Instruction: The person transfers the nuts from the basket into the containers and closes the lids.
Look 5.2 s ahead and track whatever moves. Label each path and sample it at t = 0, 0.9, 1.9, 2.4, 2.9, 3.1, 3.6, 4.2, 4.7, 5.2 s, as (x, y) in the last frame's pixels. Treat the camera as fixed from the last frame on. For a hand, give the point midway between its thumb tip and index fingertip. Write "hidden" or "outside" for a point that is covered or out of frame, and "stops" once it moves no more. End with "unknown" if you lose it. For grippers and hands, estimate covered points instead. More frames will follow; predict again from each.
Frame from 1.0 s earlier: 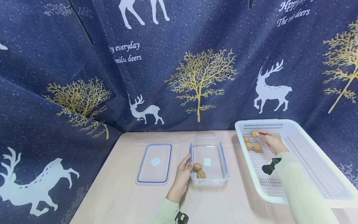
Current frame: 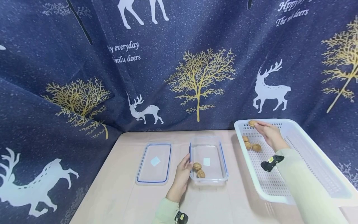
brown walnut: (252, 124) (244, 115) (216, 117) (203, 126) (198, 133) (197, 134) (196, 137) (196, 140) (196, 142) (196, 145)
right hand: (255, 122) (247, 114) (219, 117) (205, 124) (200, 132) (199, 134) (199, 137) (198, 140) (198, 141) (199, 144)

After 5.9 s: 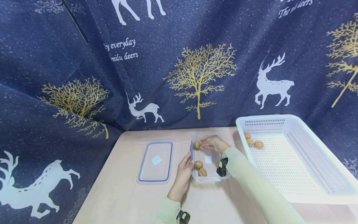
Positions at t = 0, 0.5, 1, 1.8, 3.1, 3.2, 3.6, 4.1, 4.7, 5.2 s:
brown walnut: (258, 144) (258, 144) (258, 144) (258, 144) (258, 145) (258, 145) (258, 144) (259, 141) (257, 131) (254, 123)
right hand: (201, 143) (201, 136) (208, 119) (250, 112) (261, 145) (261, 146) (261, 146) (261, 142) (260, 131) (254, 121)

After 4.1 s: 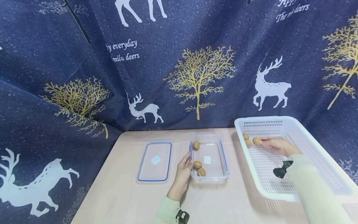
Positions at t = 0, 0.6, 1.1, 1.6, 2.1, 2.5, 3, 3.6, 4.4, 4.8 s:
brown walnut: (257, 141) (255, 132) (252, 123) (248, 117) (239, 114) (229, 115) (213, 123) (201, 135) (199, 150) (198, 153)
right hand: (259, 142) (258, 132) (252, 122) (251, 118) (243, 115) (232, 116) (215, 123) (204, 136) (200, 151) (200, 154)

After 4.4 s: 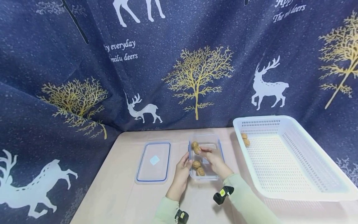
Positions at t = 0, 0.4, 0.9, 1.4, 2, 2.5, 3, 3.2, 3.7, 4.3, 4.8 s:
brown walnut: (197, 150) (197, 153) (196, 156) stops
right hand: (199, 150) (199, 153) (199, 155) (198, 154) (200, 138) (212, 119) (233, 111) (240, 111) (253, 118) (249, 126) (245, 133)

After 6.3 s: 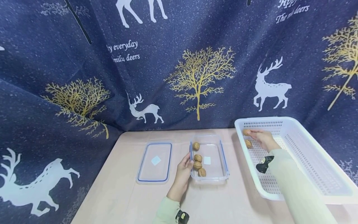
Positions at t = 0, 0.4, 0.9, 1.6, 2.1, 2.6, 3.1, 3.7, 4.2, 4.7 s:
brown walnut: (247, 133) (246, 129) (247, 126) (247, 117) (240, 112) (231, 112) (218, 117) (206, 131) (201, 140) (198, 145)
right hand: (249, 131) (249, 129) (248, 125) (250, 116) (243, 111) (235, 111) (222, 118) (209, 132) (203, 140) (201, 146)

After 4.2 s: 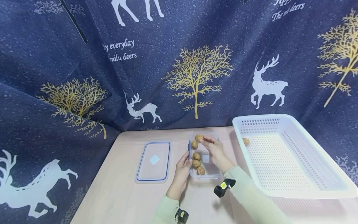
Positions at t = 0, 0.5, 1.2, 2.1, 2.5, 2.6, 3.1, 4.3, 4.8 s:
brown walnut: (199, 138) (197, 144) (197, 148) (196, 150) (201, 152) stops
right hand: (202, 139) (199, 144) (198, 148) (200, 147) (201, 142) (201, 140) (203, 129) (238, 109) (249, 115)

